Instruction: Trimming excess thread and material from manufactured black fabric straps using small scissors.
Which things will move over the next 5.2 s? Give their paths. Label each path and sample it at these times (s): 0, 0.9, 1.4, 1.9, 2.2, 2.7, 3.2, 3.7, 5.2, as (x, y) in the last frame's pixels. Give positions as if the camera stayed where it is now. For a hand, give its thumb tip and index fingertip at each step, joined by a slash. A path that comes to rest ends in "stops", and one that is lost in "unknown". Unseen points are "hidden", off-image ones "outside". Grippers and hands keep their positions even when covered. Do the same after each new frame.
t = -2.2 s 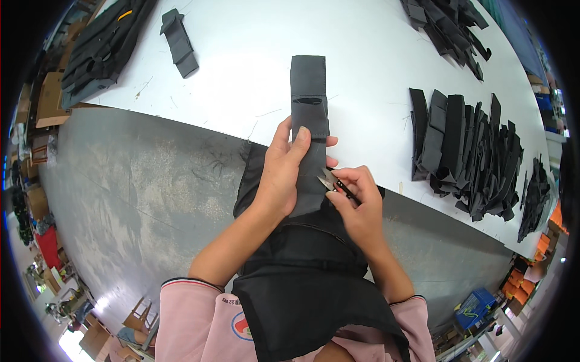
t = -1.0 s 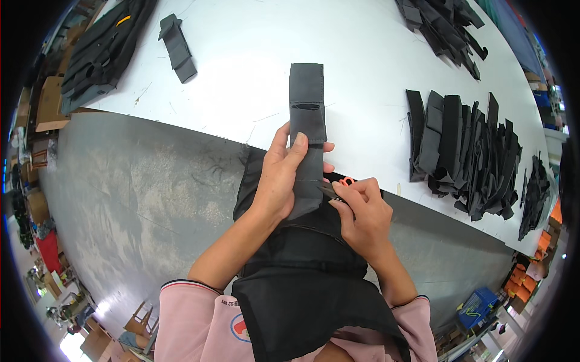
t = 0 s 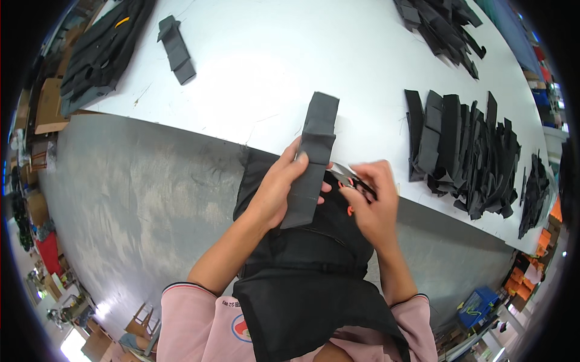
black fabric strap: (314, 159) (320, 196) (310, 197) (305, 202) (300, 203) (301, 205) (303, 206) (311, 206) (305, 164)
small black thread scissors: (353, 181) (355, 149) (354, 190) (348, 236) (352, 196) (346, 194) (351, 197) (339, 193) (349, 214)
left hand: (306, 152)/(312, 139) (327, 204)/(324, 189) (317, 190)/(318, 176) (310, 188)/(308, 173) (312, 182)/(313, 173) (311, 181)/(312, 172) (312, 187)/(312, 175) (319, 199)/(317, 187) (307, 116)/(310, 129)
right hand: (344, 186)/(353, 168) (340, 151)/(337, 156) (348, 196)/(358, 181) (326, 226)/(337, 213) (345, 201)/(356, 188) (340, 197)/(349, 185) (347, 200)/(354, 189) (334, 196)/(343, 186) (332, 218)/(342, 199)

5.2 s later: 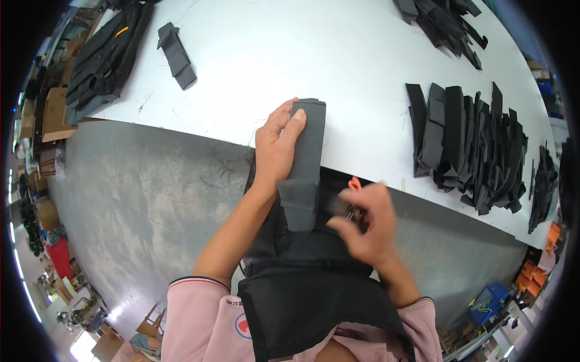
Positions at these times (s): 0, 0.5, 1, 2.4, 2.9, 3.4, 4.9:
black fabric strap: (305, 163) (328, 155) (328, 164) (331, 173) (328, 174) (331, 176) (336, 178)
small black thread scissors: (351, 212) (352, 178) (362, 185) (373, 190) (358, 193) (360, 196) (351, 198)
left hand: (305, 114)/(309, 127) (319, 173)/(315, 143) (327, 166)/(325, 164) (328, 157)/(333, 162) (325, 155)/(329, 153) (330, 156)/(333, 159) (336, 163)/(338, 163)
right hand: (334, 216)/(342, 197) (331, 181)/(332, 181) (355, 189)/(364, 177) (364, 194)/(372, 181) (351, 200)/(353, 185) (353, 202)/(357, 186) (349, 203)/(358, 194)

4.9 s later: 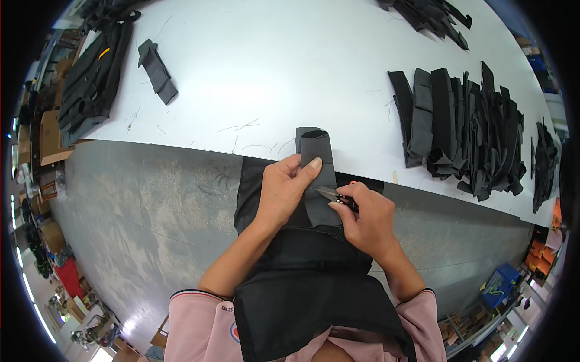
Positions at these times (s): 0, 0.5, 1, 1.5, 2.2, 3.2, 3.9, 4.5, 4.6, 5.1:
black fabric strap: (319, 177) (317, 175) (310, 171) (307, 161) (314, 172) (267, 121) (152, 90) stops
small black thread scissors: (337, 196) (352, 194) (364, 177) (357, 214) (355, 223) (381, 156) (387, 135) (343, 168) (358, 150) (337, 148)
black fabric strap: (422, 113) (422, 113) (422, 113) (422, 113) (422, 113) (422, 113) (374, 90) (313, 139) (313, 141) (317, 142)
left hand: (318, 162)/(322, 162) (314, 157)/(320, 159) (307, 152)/(314, 149) (303, 142)/(309, 140) (310, 153)/(312, 146) (249, 134)/(253, 138) (272, 112)/(271, 89) (333, 161)/(297, 112) (329, 165)/(297, 117) (311, 152)/(307, 130)
right hand: (335, 202)/(343, 192) (342, 200)/(349, 188) (340, 174)/(340, 172) (345, 217)/(355, 198) (339, 221)/(347, 205) (367, 153)/(365, 145) (365, 135)/(391, 98) (329, 162)/(319, 152) (335, 156)/(329, 146) (330, 148)/(334, 132)

